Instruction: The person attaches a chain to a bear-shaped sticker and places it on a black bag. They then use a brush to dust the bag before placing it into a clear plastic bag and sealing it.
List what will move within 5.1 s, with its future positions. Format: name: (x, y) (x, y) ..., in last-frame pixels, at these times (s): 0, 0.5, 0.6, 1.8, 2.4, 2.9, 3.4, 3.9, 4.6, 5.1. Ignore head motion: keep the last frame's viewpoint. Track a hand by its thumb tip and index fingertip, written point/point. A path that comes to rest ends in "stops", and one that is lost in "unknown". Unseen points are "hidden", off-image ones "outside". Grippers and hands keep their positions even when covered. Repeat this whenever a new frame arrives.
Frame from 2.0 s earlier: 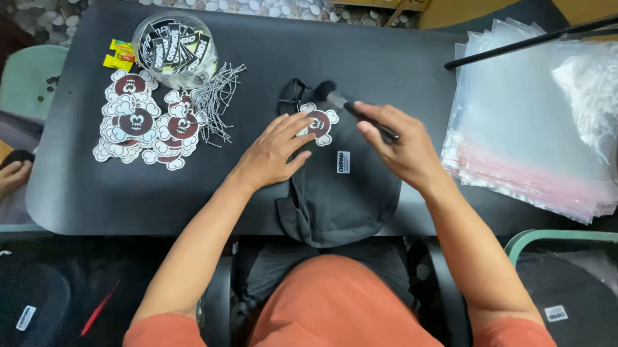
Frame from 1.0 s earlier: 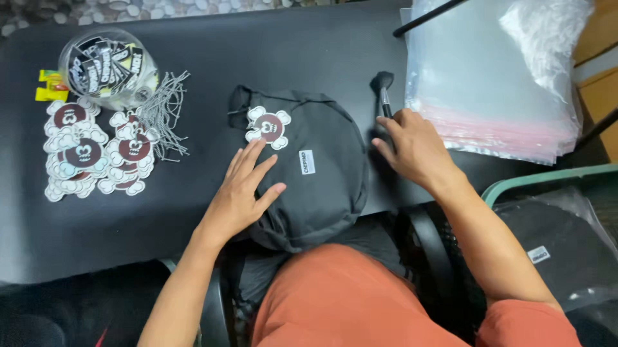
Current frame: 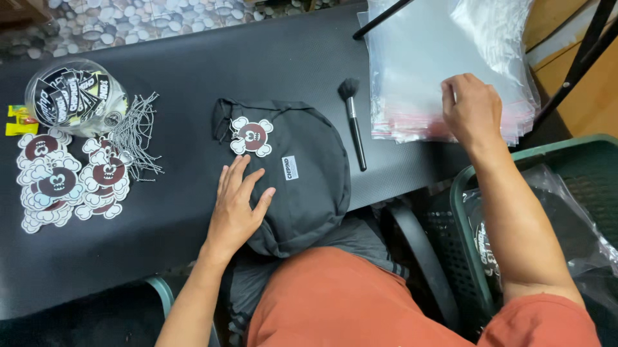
black fabric bag with bear tag: (288, 176) (288, 176) (288, 176) (288, 176) (288, 176) (288, 176) (290, 171) (257, 147) (257, 133) (261, 141)
clear plastic zip bag: (444, 63) (344, 95) (322, 97) (241, 65) (240, 59) (247, 64) (248, 67) (241, 64) (228, 69) (214, 76)
left hand: (275, 191)/(263, 172) (309, 184)/(296, 150) (318, 188)/(306, 179) (193, 84)/(196, 85) (204, 99)/(200, 87) (211, 116)/(209, 102) (211, 118)/(213, 104) (215, 122)/(220, 107) (218, 131)/(223, 115) (250, 121)/(246, 96)
right hand: (444, 86)/(447, 87) (358, 136)/(351, 128) (324, 177)/(316, 165) (300, 83)/(306, 71) (291, 81)/(289, 42) (313, 98)/(309, 77) (317, 113)/(325, 110) (300, 103)/(299, 81) (310, 131)/(316, 98) (318, 141)/(319, 124)

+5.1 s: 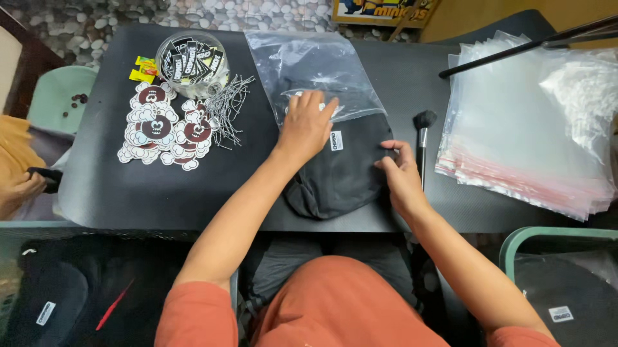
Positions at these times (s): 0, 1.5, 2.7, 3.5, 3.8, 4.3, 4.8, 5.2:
black fabric bag with bear tag: (336, 145) (338, 125) (338, 121) (336, 115) (339, 111) (337, 82) (335, 88) (336, 90)
clear plastic zip bag: (314, 77) (340, 85) (337, 86) (336, 86) (338, 86) (338, 81) (334, 88) (335, 91)
left hand: (328, 124)/(335, 102) (294, 143)/(294, 133) (293, 143)/(289, 138) (287, 129)/(290, 125) (292, 131)/(295, 126) (299, 144)/(301, 140) (296, 154)/(290, 146) (186, 70)/(176, 64)
right hand: (381, 160)/(386, 145) (350, 189)/(366, 161) (305, 183)/(303, 165) (308, 170)/(310, 166) (314, 155)/(314, 149) (319, 135)/(329, 115) (350, 155)/(346, 143) (371, 156)/(366, 136)

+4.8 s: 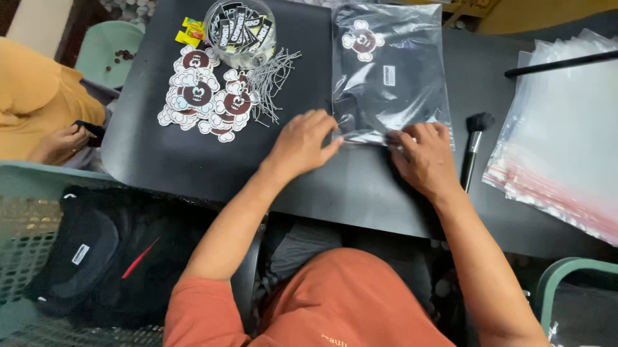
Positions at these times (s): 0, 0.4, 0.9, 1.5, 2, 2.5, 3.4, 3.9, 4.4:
black rectangular logo sticker: hidden hidden hidden hidden (233, 9) (236, 10) (406, 165) (401, 130) (396, 99)
left hand: (337, 141)/(333, 132) (235, 37)/(225, 29) (224, 43)/(227, 44) (227, 17)/(227, 18) (214, 5)/(219, 0) (227, 14)/(226, 17) (391, 182)/(399, 178) (408, 110)/(407, 104) (372, 163)/(374, 152)
right hand: (393, 150)/(392, 136) (417, 154)/(416, 132) (417, 153)/(416, 133) (418, 153)/(415, 133) (417, 152)/(414, 132) (407, 147)/(414, 132) (431, 122)/(431, 115) (423, 118)/(425, 113) (436, 156)/(442, 141)

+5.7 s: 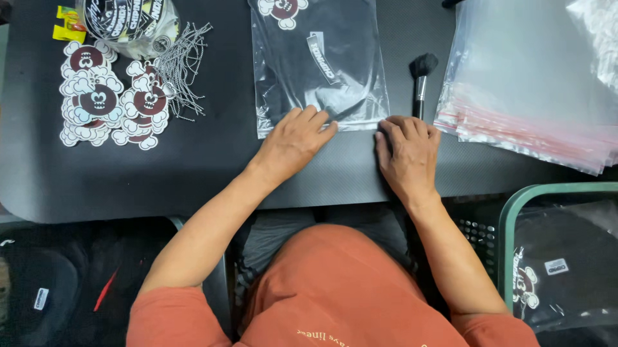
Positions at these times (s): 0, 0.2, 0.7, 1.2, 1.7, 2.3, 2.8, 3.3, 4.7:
left hand: (325, 126)/(329, 128) (328, 127)/(329, 129) (328, 130)/(329, 131) (326, 129)/(329, 131) (324, 128)/(328, 131) (325, 127)/(328, 130) (295, 127)/(301, 128) (286, 131)/(294, 137) (279, 144)/(273, 135)
right hand: (379, 133)/(380, 124) (379, 134)/(379, 122) (378, 134)/(379, 123) (378, 137)/(373, 123) (370, 142)/(361, 125) (352, 143)/(346, 126) (344, 142)/(337, 128) (336, 143)/(330, 130) (333, 145)/(326, 128)

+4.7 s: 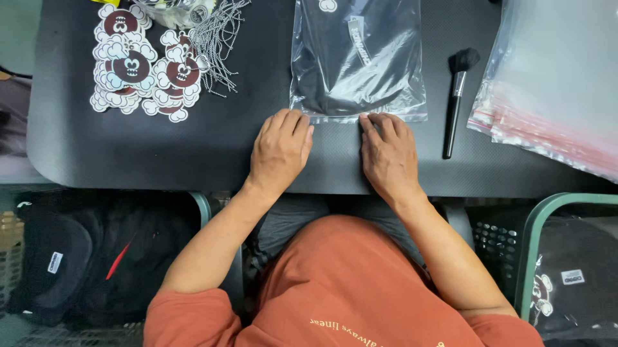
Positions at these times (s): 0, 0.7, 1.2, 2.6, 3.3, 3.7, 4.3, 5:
left hand: (312, 128)/(306, 119) (311, 128)/(305, 115) (311, 129)/(305, 112) (295, 114)/(299, 116) (329, 133)/(306, 117) (328, 131)/(309, 120) (334, 127)/(313, 128) (327, 140)/(322, 124)

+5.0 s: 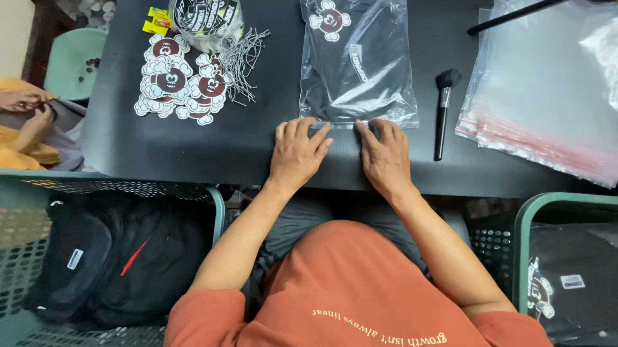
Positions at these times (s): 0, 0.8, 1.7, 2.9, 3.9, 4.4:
black fabric bag with bear tag: (356, 58) (356, 58) (356, 58) (364, 41) (428, 38) (339, 88)
clear plastic zip bag: (356, 59) (359, 61) (364, 56) (364, 43) (448, 22) (343, 86)
black rectangular logo sticker: (359, 66) (359, 66) (359, 66) hidden (418, 143) (379, 110)
left hand: (331, 140)/(327, 127) (338, 138)/(330, 126) (342, 133)/(331, 125) (324, 70)/(311, 63) outside (317, 2)/(313, 9)
right hand: (364, 140)/(358, 123) (362, 140)/(354, 127) (353, 140)/(354, 124) (442, 64)/(418, 60) outside (384, 17)/(383, 25)

